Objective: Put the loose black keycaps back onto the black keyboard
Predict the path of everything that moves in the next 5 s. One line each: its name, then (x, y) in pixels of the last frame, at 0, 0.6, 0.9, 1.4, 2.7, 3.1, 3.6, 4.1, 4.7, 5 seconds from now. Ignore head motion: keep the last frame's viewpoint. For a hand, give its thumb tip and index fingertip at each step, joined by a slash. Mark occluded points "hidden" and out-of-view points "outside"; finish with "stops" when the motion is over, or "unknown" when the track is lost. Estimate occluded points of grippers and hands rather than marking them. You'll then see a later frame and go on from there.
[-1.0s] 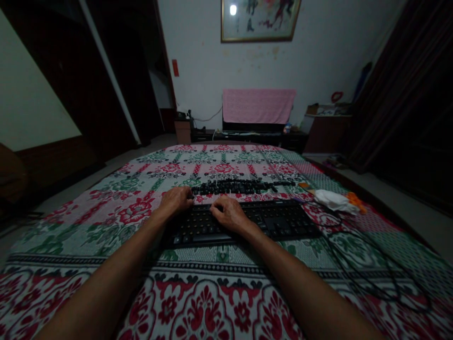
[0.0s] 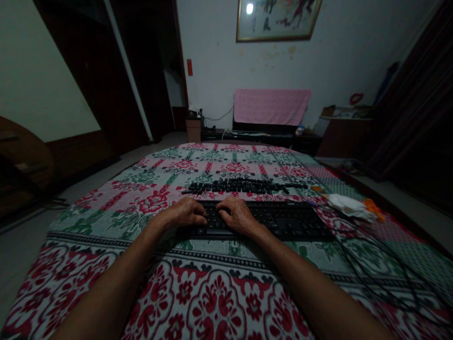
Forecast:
small black keycap: (205, 216) (210, 223) (211, 223) (212, 223) (211, 222) hidden hidden hidden hidden hidden
small black keycap: hidden hidden hidden hidden hidden hidden hidden (200, 189) (201, 192) (204, 207)
left hand: (204, 222)/(204, 222) (207, 227)/(208, 232) (207, 227)/(209, 231) (207, 226)/(207, 230) (207, 221)/(208, 225) (201, 205)/(203, 205) (201, 191)/(201, 189) (199, 194)/(200, 191) (202, 197)/(200, 193) (202, 214)/(202, 212)
right hand: (223, 211)/(217, 209) (223, 211)/(217, 209) (223, 211)/(217, 210) (215, 217)/(215, 212) (214, 223)/(212, 215) (218, 213)/(216, 211) stops

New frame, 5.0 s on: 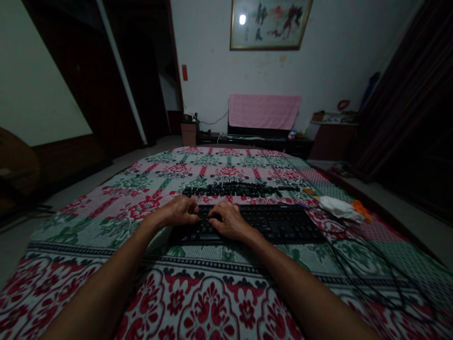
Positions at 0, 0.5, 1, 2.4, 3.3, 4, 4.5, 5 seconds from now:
small black keycap: (197, 212) (195, 219) (196, 225) (198, 227) (198, 228) (197, 229) (197, 231) (199, 228)
left hand: (195, 219)/(195, 217) (195, 225)/(196, 221) (196, 232)/(198, 225) (197, 234)/(197, 227) (200, 228)/(197, 227) (198, 226)/(197, 226) stops
right hand: (212, 221)/(211, 217) (212, 220)/(211, 216) (213, 218)/(209, 217) (204, 228)/(195, 225) (201, 229)/(198, 226) (210, 215)/(205, 216) (212, 213)/(207, 213) (205, 227)/(200, 227)

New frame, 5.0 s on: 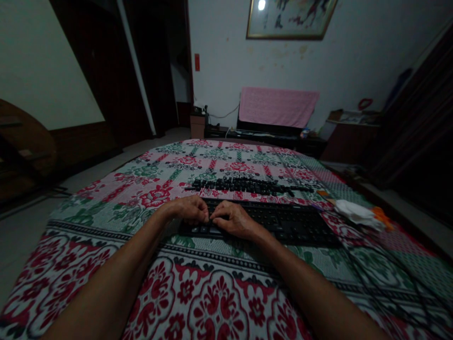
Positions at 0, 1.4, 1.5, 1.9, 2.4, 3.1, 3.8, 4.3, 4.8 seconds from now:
small black keycap: hidden hidden hidden hidden hidden hidden (202, 200) (202, 218) (200, 221)
left hand: (206, 220)/(205, 221) (204, 219)/(205, 222) (204, 219)/(205, 222) (206, 220)/(206, 219) (205, 210)/(204, 212) unknown
right hand: (216, 221)/(210, 220) (211, 223)/(210, 222) (212, 224)/(211, 222) (211, 223)/(211, 222) (221, 208)/(218, 210) (224, 210)/(221, 212) (223, 210)/(220, 212) (223, 211)/(220, 212) (226, 208)/(222, 210)

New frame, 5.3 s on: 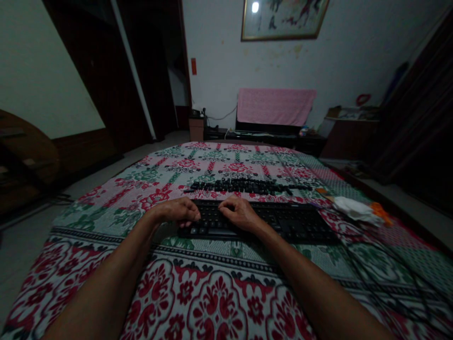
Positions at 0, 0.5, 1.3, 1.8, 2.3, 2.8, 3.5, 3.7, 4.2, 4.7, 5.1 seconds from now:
right hand: (224, 209)/(220, 211) (223, 210)/(220, 212) (214, 221)/(207, 219) (213, 223)/(206, 221) (214, 222)/(207, 221) (210, 225)/(198, 223) (210, 225)/(199, 226) (210, 226)/(198, 225) (210, 228)/(200, 228) (210, 229)/(198, 227) (205, 227)/(201, 222)

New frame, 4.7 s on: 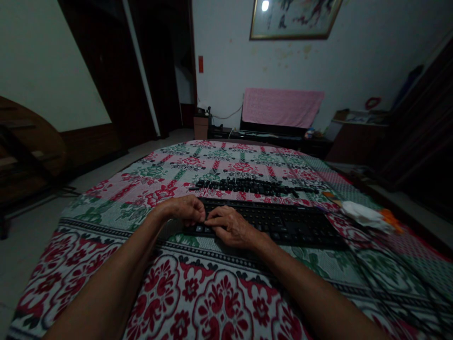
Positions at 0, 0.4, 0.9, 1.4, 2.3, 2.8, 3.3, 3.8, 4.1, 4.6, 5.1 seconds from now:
left hand: (203, 220)/(202, 221) (202, 220)/(202, 220) (199, 218)/(200, 219) (204, 222)/(197, 223) (206, 221)/(196, 221) (204, 221)/(198, 221) (200, 222)/(199, 222) (203, 224)/(199, 223) (205, 224)/(199, 223) (201, 218)/(198, 221) (192, 189)/(191, 186)
right hand: (216, 228)/(204, 225) (211, 225)/(207, 220) (208, 223)/(207, 221) (208, 223)/(208, 223) (209, 222)/(209, 223) (207, 222)/(208, 225) (209, 221)/(208, 222) (208, 222)/(207, 223) (209, 221)/(206, 222) (222, 201)/(216, 201) (224, 203)/(222, 204)

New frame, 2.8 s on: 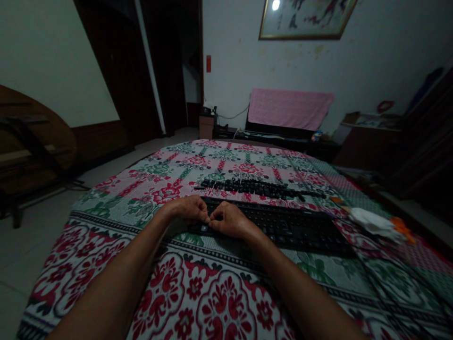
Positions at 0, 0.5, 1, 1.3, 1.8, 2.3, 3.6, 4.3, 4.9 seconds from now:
long black keycap: hidden hidden hidden hidden hidden (196, 187) (202, 194) (203, 187) (219, 193)
left hand: (209, 221)/(203, 220) (205, 221)/(204, 222) (208, 223)/(203, 222) (209, 224)/(204, 222) (206, 218)/(203, 220) (197, 188)/(196, 185) (194, 194)/(194, 197) (200, 190)/(203, 189) (216, 200)/(219, 201)
right hand: (212, 222)/(212, 225) (214, 221)/(212, 222) (212, 222)/(212, 223) (213, 221)/(211, 222) (227, 202)/(222, 202) (229, 204)/(227, 205) (229, 205)/(226, 204) (230, 205)/(226, 204) (227, 196)/(224, 191)

